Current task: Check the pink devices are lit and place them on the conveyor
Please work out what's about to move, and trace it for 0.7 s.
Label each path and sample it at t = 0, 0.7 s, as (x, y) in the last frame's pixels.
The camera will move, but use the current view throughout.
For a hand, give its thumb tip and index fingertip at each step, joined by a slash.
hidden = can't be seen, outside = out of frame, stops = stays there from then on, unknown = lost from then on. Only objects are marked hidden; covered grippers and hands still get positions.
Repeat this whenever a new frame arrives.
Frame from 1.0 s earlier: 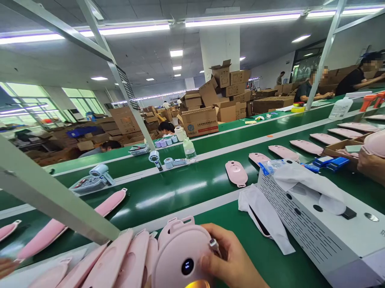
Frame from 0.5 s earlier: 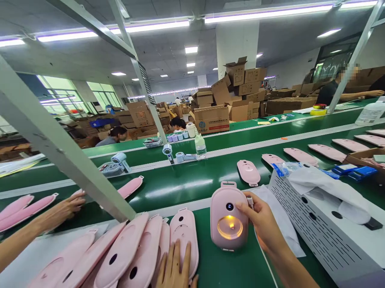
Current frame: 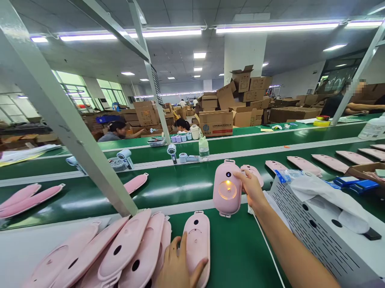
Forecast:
pink oval device: (196, 246) (190, 235)
left hand: (197, 251)/(183, 232) (189, 228)/(178, 218)

